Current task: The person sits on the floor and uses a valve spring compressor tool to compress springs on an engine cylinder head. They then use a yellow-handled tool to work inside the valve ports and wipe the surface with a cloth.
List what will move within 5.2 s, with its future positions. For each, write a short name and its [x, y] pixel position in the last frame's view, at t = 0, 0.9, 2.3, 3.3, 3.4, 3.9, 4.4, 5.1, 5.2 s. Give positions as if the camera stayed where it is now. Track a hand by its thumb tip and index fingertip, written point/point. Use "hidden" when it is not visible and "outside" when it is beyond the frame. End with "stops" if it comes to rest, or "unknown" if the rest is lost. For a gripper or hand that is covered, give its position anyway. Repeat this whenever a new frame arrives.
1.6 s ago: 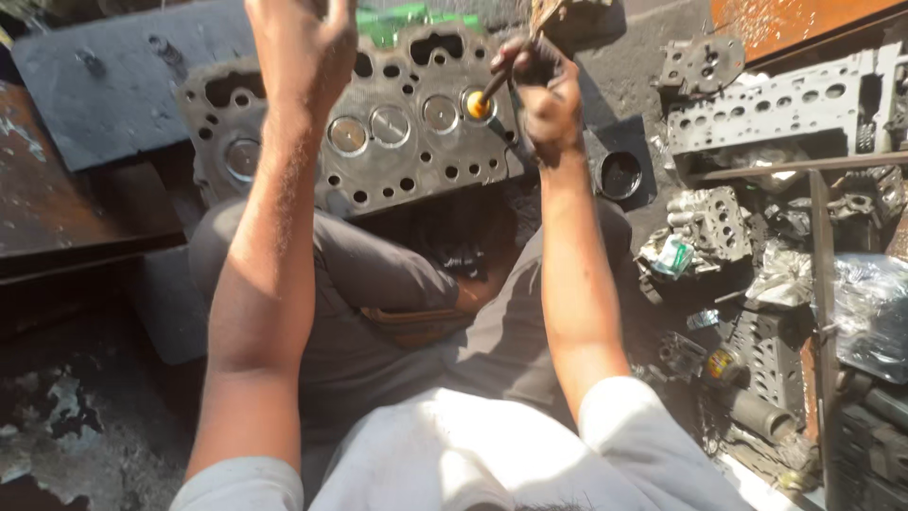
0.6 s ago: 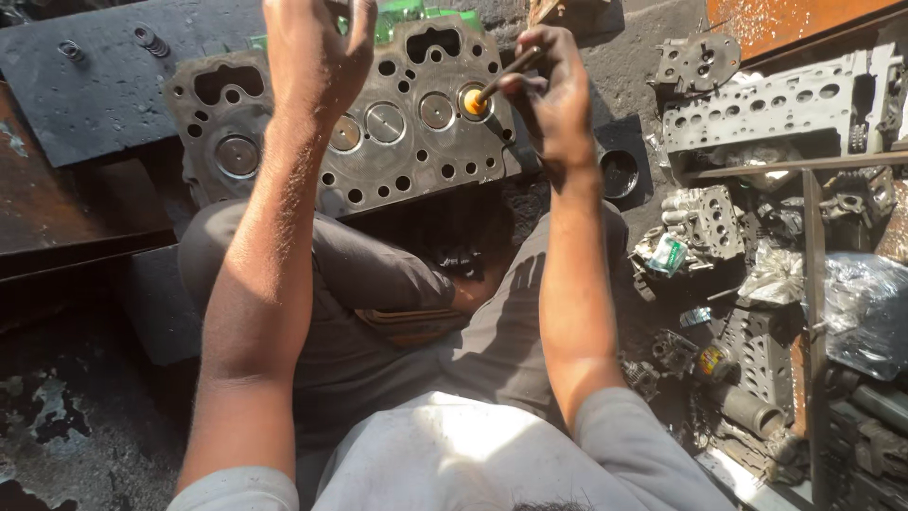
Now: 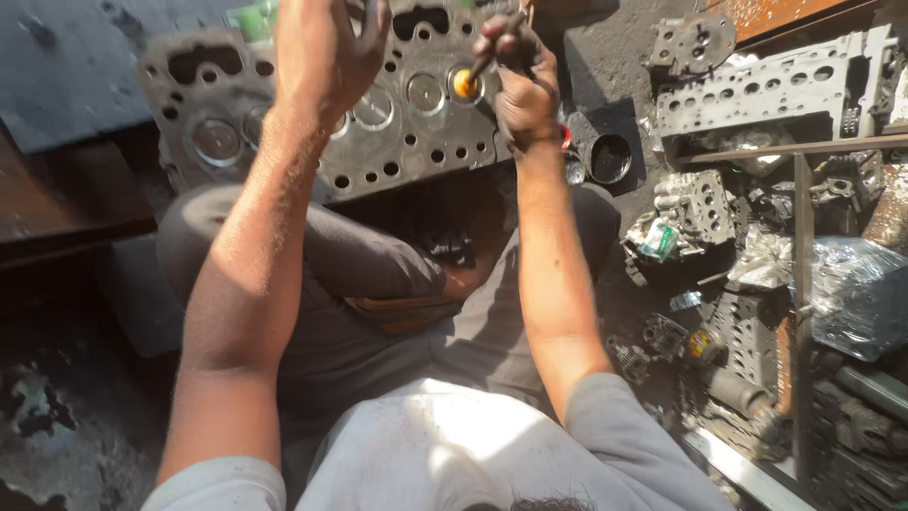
left hand: [381, 1]/outside [407, 31]/[394, 3] [459, 239]/[473, 161] [421, 121]/[428, 65] [419, 122]/[431, 61] [423, 132]/[432, 64] [420, 124]/[443, 62] [418, 106]/[444, 95] [459, 178]/[478, 178]
right hand: [509, 35]/[494, 26] [468, 59]/[496, 58] [554, 58]/[550, 56] [467, 66]/[484, 53] [468, 66]/[483, 59] [484, 61]/[486, 53] [486, 62]/[486, 53] [485, 63]/[469, 55] [496, 66]/[488, 57]

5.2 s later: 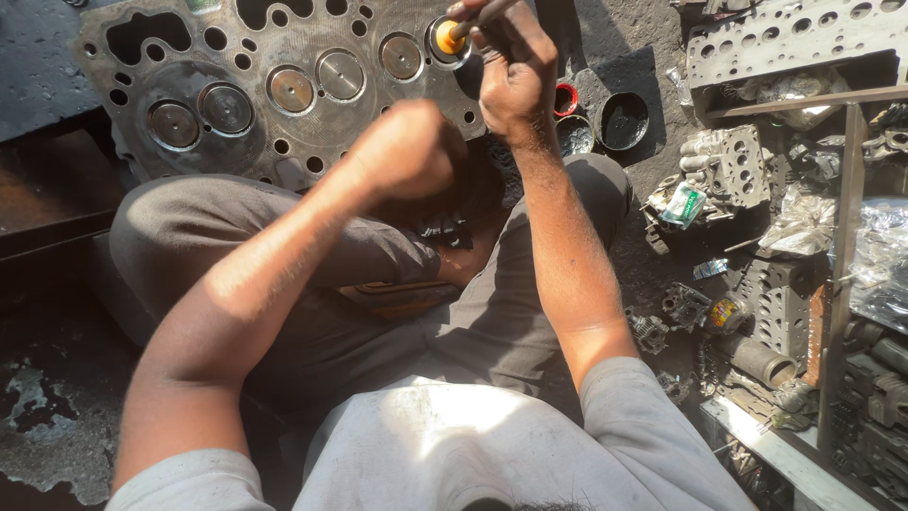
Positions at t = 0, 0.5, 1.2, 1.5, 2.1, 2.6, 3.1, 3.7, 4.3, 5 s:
left hand: [446, 154]/[468, 152] [450, 252]/[441, 232] [462, 235]/[456, 218] [453, 245]/[456, 208] [459, 264]/[461, 209] [472, 194]/[468, 184] [397, 79]/outside [415, 92]/[414, 1] [407, 85]/outside [404, 70]/outside
right hand: [480, 19]/[469, 9] [469, 19]/[450, 11] [457, 15]/[469, 4] [454, 16]/[471, 2] [501, 1]/[474, 1] outside/[487, 7] [465, 18]/[467, 2] [470, 19]/[474, 9] [460, 20]/[469, 7] [452, 11]/outside

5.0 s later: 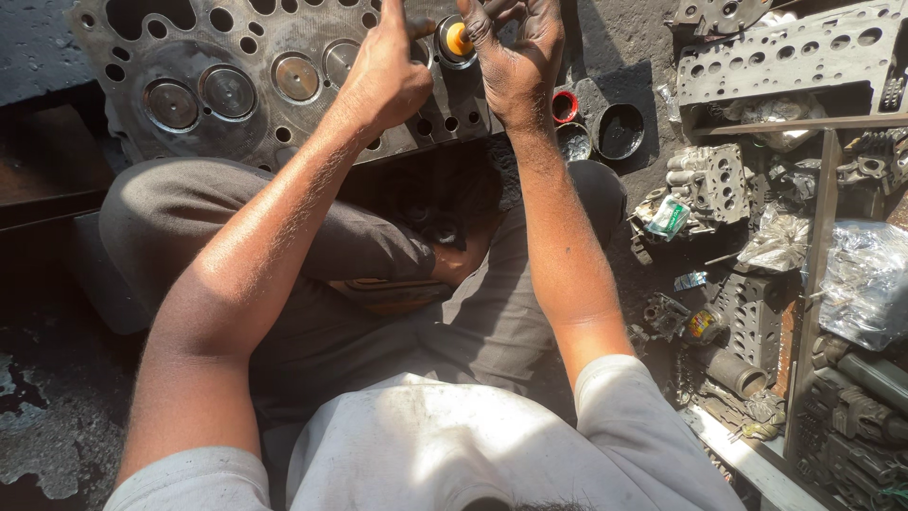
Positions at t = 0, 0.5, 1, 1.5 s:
left hand: [408, 67]/outside [402, 59]/outside [439, 230]/[442, 216] [452, 169]/[438, 133]
right hand: [461, 11]/[481, 0] [467, 15]/[467, 14] [443, 12]/outside outside/[498, 19]

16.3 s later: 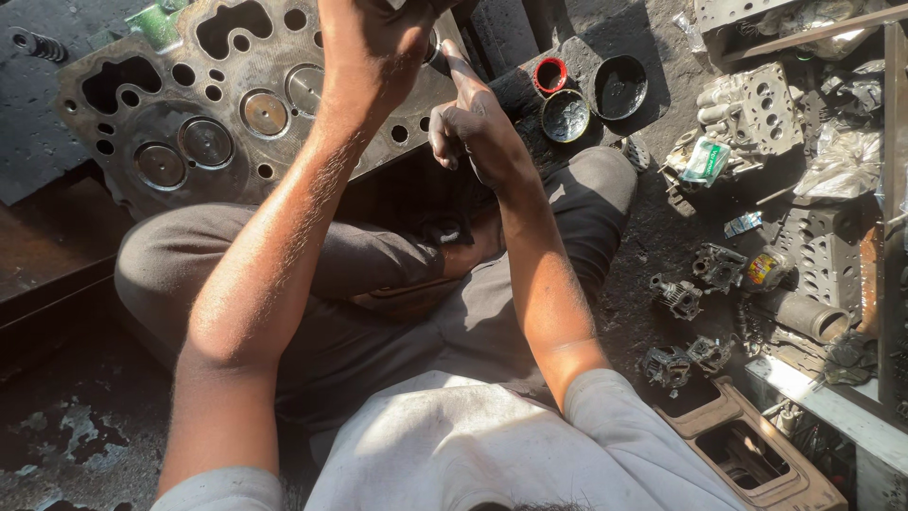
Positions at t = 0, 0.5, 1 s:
left hand: outside outside [444, 0]/outside
right hand: [444, 117]/[451, 41] [480, 95]/[454, 24] [453, 110]/[436, 60]

